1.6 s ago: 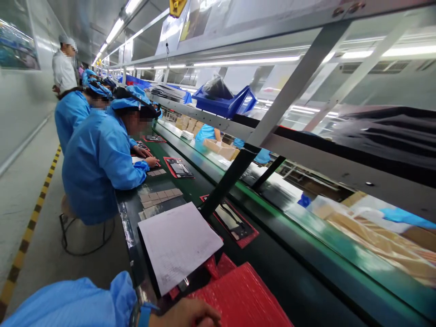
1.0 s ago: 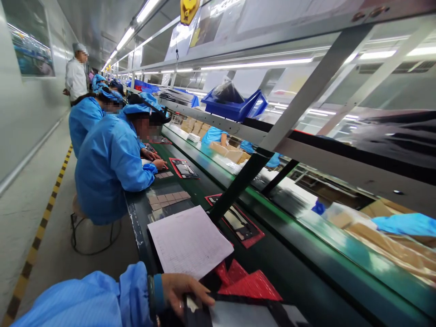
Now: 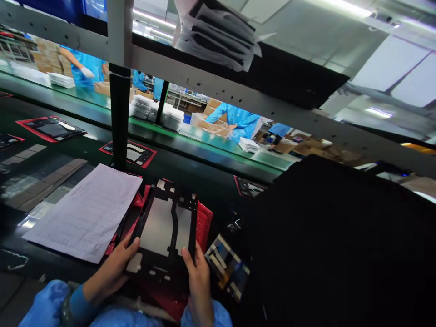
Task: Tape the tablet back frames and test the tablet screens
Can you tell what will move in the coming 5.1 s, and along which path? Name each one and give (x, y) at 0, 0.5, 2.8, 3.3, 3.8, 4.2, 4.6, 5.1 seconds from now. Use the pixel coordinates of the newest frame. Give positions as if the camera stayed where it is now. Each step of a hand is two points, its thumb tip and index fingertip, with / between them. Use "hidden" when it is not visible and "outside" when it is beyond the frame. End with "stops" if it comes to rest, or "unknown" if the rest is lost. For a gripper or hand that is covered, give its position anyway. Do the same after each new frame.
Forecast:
black tablet with silver back plate: (167, 230) (134, 205) (205, 235) (182, 232) (171, 235) stops
yellow tape strip: (227, 275) (227, 275) (227, 275) (227, 275) (225, 278) (224, 279) (223, 269) (233, 284)
thin blue stick tool: hidden hidden hidden hidden hidden hidden (220, 243) (240, 259)
left hand: (144, 236)/(146, 227) (119, 226)/(115, 213) (171, 244)/(171, 226) (154, 225)/(158, 218) (171, 240)/(170, 223) (185, 250)/(185, 226) (188, 248)/(199, 238) (188, 243)/(193, 241)
right hand: (185, 247)/(189, 235) (158, 253)/(165, 233) (219, 265)/(219, 248) (184, 274)/(174, 253) (216, 258)/(214, 246) (229, 274)/(233, 270) (233, 264)/(230, 258) (222, 267)/(237, 269)

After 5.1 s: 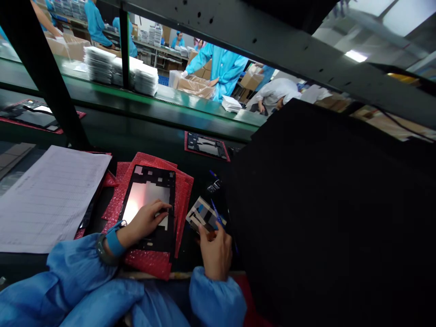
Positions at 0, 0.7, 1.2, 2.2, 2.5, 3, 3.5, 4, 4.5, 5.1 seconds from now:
thin blue stick tool: (217, 213) (219, 223) stops
left hand: (166, 212)/(171, 208) (166, 212)/(172, 208) (173, 218)/(172, 221) (167, 213)/(172, 209) (167, 213)/(170, 214) (167, 216)/(172, 216) (166, 218)/(171, 219) (168, 221)/(169, 223) (166, 224)/(166, 224) (167, 226)/(165, 224)
right hand: (201, 224)/(215, 222) (185, 222)/(182, 214) (179, 226)/(174, 216) (177, 221)/(175, 220) (177, 221)/(175, 222) (178, 221)/(175, 223) (176, 222)/(174, 223) (176, 223)/(172, 224) (168, 224)/(168, 221) (167, 224)/(167, 220)

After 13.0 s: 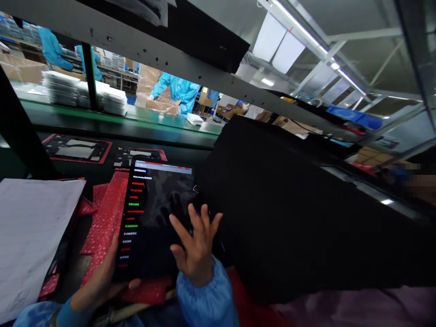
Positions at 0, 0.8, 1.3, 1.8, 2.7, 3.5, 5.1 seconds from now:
black tablet with silver back plate: (157, 220) (156, 222) (155, 222) (154, 220) (146, 209) (156, 211) hidden
clear protective screen film: hidden hidden hidden hidden hidden (176, 207) (203, 233)
left hand: (124, 236)/(146, 248) (128, 239)/(143, 243) (136, 268)/(129, 230) (125, 238)/(147, 231) (112, 230)/(142, 231) (114, 235)/(149, 249) unknown
right hand: (174, 247)/(173, 217) (173, 241)/(174, 219) (129, 259)/(152, 212) (171, 253)/(159, 240) (144, 285)/(149, 269) (216, 203)/(214, 205) (215, 209)/(216, 205)

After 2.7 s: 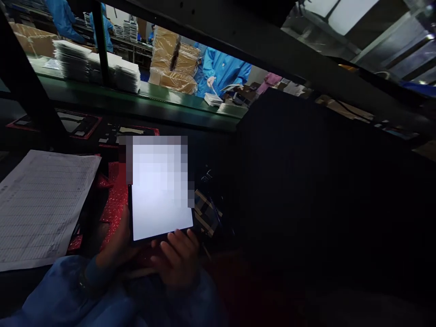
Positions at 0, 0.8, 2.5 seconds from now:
black tablet with silver back plate: (161, 189) (170, 191) hidden
clear protective screen film: hidden (191, 189) (217, 216)
left hand: (128, 205)/(156, 209) (130, 210)/(163, 226) unknown
right hand: (158, 257)/(163, 243) (236, 189)/(233, 190) (233, 195)/(236, 191)

